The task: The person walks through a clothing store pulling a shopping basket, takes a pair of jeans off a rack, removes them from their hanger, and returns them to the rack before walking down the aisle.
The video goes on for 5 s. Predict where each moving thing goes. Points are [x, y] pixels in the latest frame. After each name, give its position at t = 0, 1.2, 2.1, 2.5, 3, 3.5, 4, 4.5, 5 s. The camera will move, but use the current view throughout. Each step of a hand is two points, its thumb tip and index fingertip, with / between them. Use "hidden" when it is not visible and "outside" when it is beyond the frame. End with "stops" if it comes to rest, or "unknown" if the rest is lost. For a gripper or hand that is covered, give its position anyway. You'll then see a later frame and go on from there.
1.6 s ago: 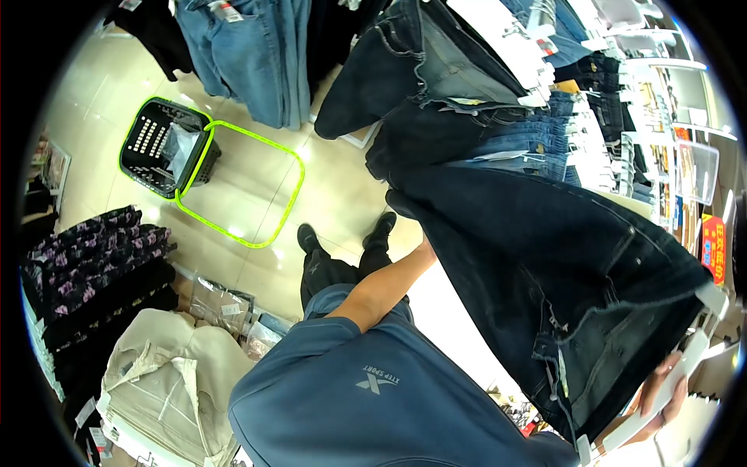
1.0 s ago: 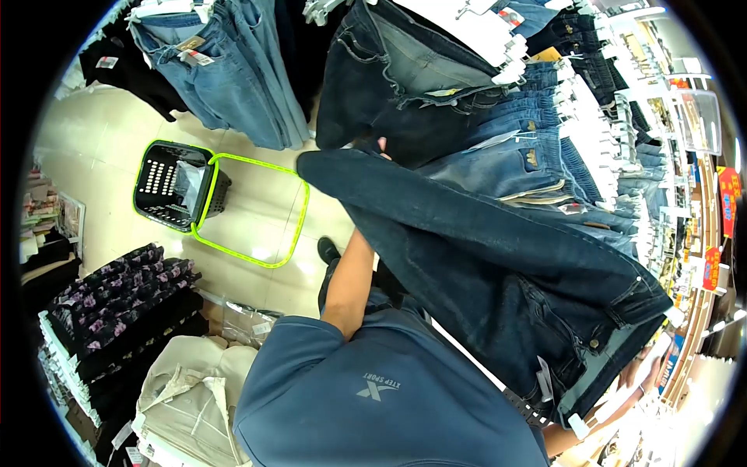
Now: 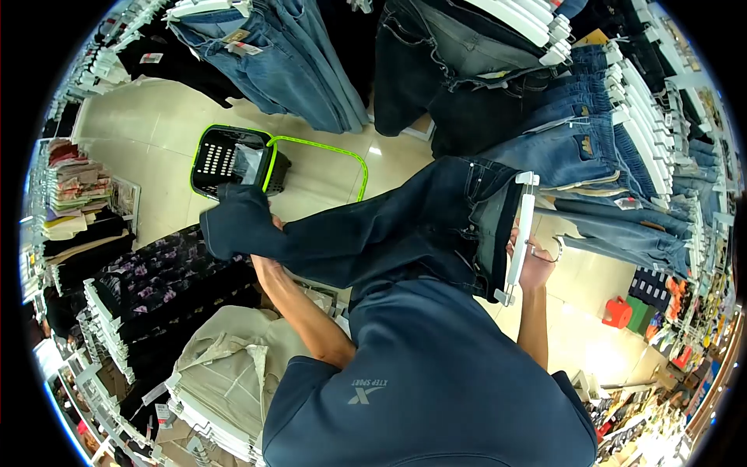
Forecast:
dark blue jeans: [391, 231] [417, 179] [374, 204] [375, 194] [429, 197] [384, 203] [406, 214] [433, 178] [438, 178]
white clip hanger: [521, 239] [514, 190] [444, 194] [453, 169] [492, 107] [485, 195] [447, 159] hidden hidden
left hand: [250, 221]/[260, 212] [333, 216]/[316, 212] [457, 261]/[446, 222] [461, 273]/[452, 223] [336, 209]/[357, 202] [312, 221]/[335, 202] [395, 237]/[360, 187] [512, 233]/[502, 186] [509, 237]/[514, 201]
right hand: [538, 252]/[520, 223] [542, 189]/[504, 166] [459, 224]/[436, 195] [458, 240]/[440, 214] [497, 221]/[474, 186] [470, 198]/[463, 174] [436, 206]/[431, 183] [482, 233]/[473, 212] [478, 221]/[467, 204]

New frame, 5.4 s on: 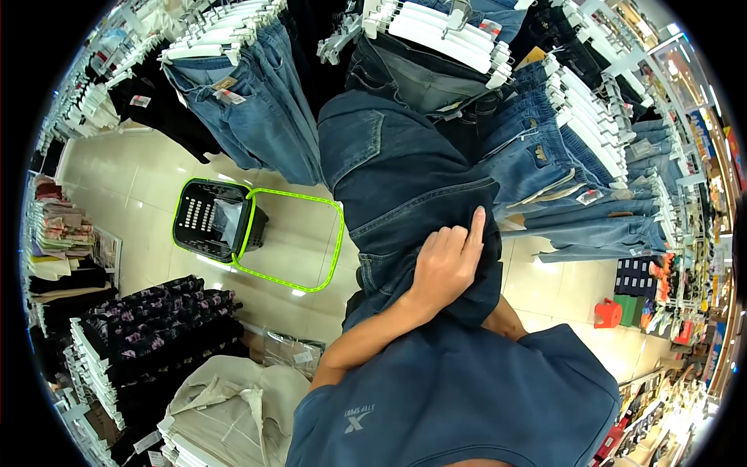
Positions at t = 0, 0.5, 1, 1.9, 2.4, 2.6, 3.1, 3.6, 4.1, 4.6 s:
dark blue jeans: [409, 193] [405, 229] [427, 192] [465, 223] [409, 187] [416, 186] [533, 243] [521, 211] [599, 246] [509, 175]
white clip hanger: hidden [491, 204] [553, 177] [569, 173] [441, 138] [460, 131] [611, 189] [599, 144] [699, 179] [590, 101]
left hand: [473, 242]/[479, 212] [340, 237]/[342, 223] [374, 252]/[379, 248] [441, 162]/[433, 109] [372, 105]/[372, 108] [386, 103]/[382, 101] [537, 193]/[518, 168] [519, 120]/[505, 121] [684, 167]/[666, 145] [505, 73]/[508, 78]
right hand: [432, 235]/[422, 227] [475, 170]/[465, 179] [540, 160]/[529, 159] [609, 177]/[568, 194] [517, 197]/[477, 187] [520, 190]/[500, 188] [674, 238]/[664, 214] [678, 208]/[664, 193] [727, 247]/[718, 220] [678, 162]/[670, 154]

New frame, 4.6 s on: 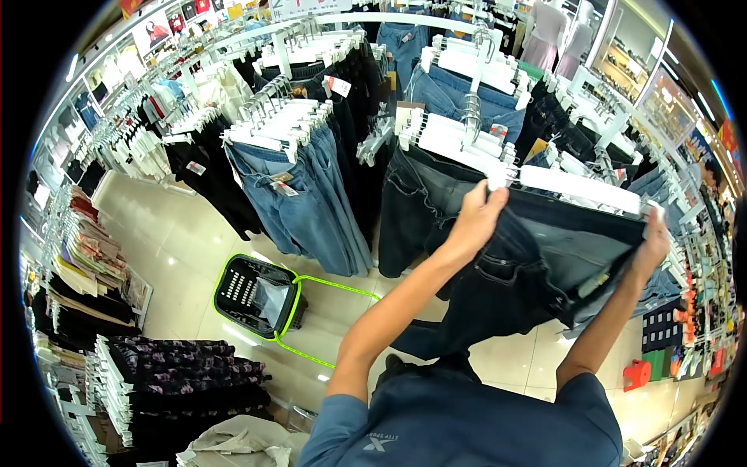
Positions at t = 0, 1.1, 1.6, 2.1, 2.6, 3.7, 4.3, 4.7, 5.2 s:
dark blue jeans: [519, 263] [433, 226] stops
white clip hanger: [574, 189] [452, 172] [452, 172] [452, 172] [452, 172] [452, 172] [452, 172] [452, 172] hidden
black and green shopping basket: [258, 297] [258, 297] [258, 297] [258, 297] [254, 295] [250, 296] [237, 284] [219, 265] [205, 259]
left hand: [504, 187]/[508, 189] [388, 308]/[384, 307] [381, 396]/[382, 400] [379, 368]/[372, 366] [382, 353]/[370, 352] [372, 362]/[368, 365] [344, 360]/[340, 361] [298, 319]/[298, 327] [247, 295]/[255, 307]
right hand: [655, 212]/[648, 207] [498, 240]/[508, 236] [478, 353]/[480, 358] [420, 349]/[419, 350] [463, 335]/[463, 337] [403, 324]/[402, 326] [362, 299]/[363, 303] [337, 278]/[338, 277] [260, 257]/[270, 257]

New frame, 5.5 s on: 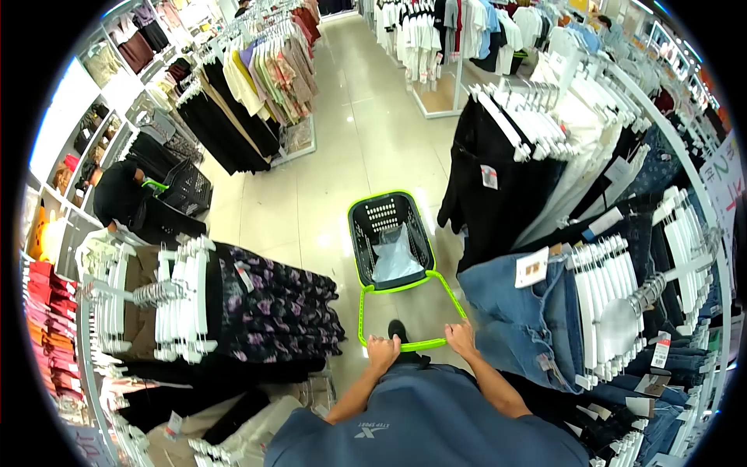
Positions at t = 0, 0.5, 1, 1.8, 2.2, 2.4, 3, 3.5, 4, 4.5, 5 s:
black and green shopping basket: [391, 241] [369, 203] [369, 191] [383, 160] [395, 153] [400, 140] [423, 121] [450, 116] [475, 113] [488, 94] [503, 92]
left hand: [396, 337]/[388, 347] [350, 305]/[340, 302] [315, 246]/[296, 246] [315, 166]/[307, 160] [339, 129]/[336, 122] [348, 118]/[347, 110] [359, 107]/[355, 100] [396, 91]/[389, 84] [437, 76]/[434, 71] [452, 70]/[453, 67] [461, 63]/[462, 58]
right hand: [446, 325]/[450, 331] [401, 295]/[410, 300] [356, 254]/[371, 270] [336, 171]/[341, 184] [347, 134]/[353, 147] [354, 128]/[359, 140] [362, 121]/[368, 131] [393, 92]/[396, 103] [433, 81]/[436, 91] [450, 71]/[452, 80] [469, 72]/[473, 80]

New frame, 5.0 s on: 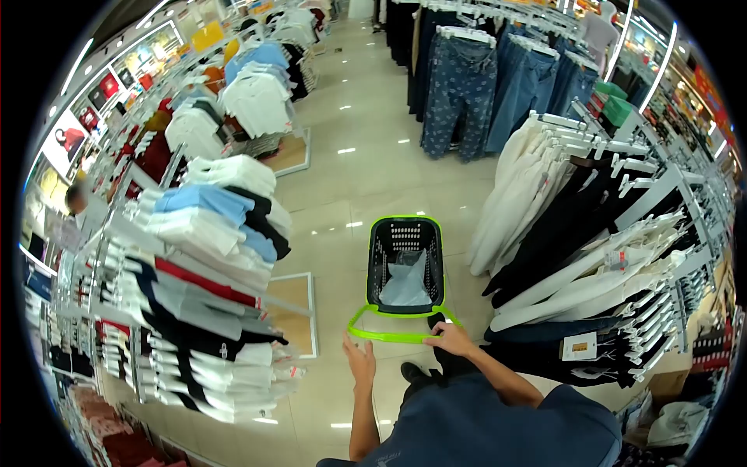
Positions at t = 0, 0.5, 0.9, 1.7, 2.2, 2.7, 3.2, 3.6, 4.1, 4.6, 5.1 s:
black and green shopping basket: [406, 265] [414, 233] [423, 204] [398, 141] [402, 118] [407, 92] [398, 84] [379, 78] [364, 65] [367, 57] [366, 56]
left hand: [369, 344]/[347, 333] [377, 283]/[362, 271] [398, 244]/[387, 227] [392, 195]/[379, 196] [411, 156]/[403, 160] [413, 124]/[406, 131] [409, 107]/[403, 113] [390, 96]/[389, 102] [360, 86]/[356, 86] [349, 79]/[337, 83] [343, 71]/[331, 72]
right hand: [426, 343]/[436, 336] [417, 285]/[427, 282] [435, 251]/[444, 252] [425, 191]/[437, 185] [444, 151]/[451, 141] [439, 119]/[445, 111] [435, 105]/[440, 99] [418, 92]/[422, 85] [384, 80]/[391, 77] [365, 72]/[374, 77] [358, 66]/[365, 71]

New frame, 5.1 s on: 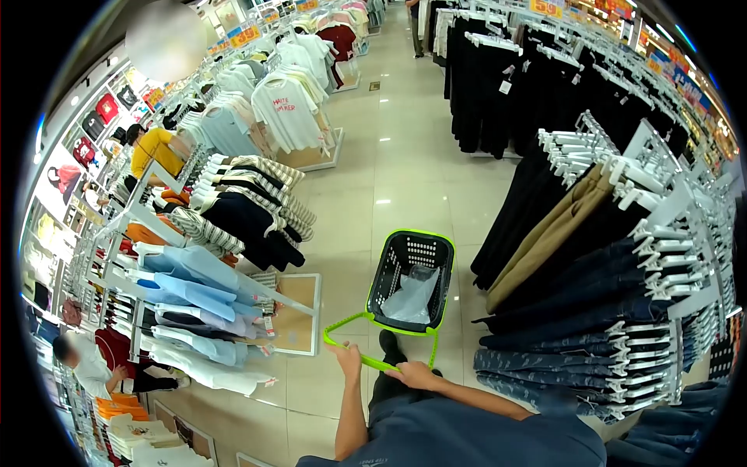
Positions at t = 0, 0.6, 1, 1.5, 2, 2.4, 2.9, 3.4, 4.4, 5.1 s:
black and green shopping basket: [411, 281] [395, 221] [412, 196] [452, 170] [481, 150] [480, 135] [481, 120] [514, 126] [562, 122] [592, 140]
left hand: [353, 345]/[327, 339] [350, 240]/[327, 232] [364, 204]/[343, 197] [386, 167]/[371, 160] [443, 136]/[442, 142] [451, 124]/[444, 122] [456, 110]/[452, 110] [495, 117]/[490, 116] [546, 117]/[544, 120] [558, 132]/[557, 131]
right hand: [388, 372]/[402, 374] [368, 272]/[379, 285] [375, 232]/[382, 248] [402, 186]/[405, 200] [454, 158]/[454, 167] [460, 141]/[460, 152] [460, 121]/[463, 130] [498, 124]/[499, 134] [563, 134]/[561, 140] [584, 162]/[589, 169]

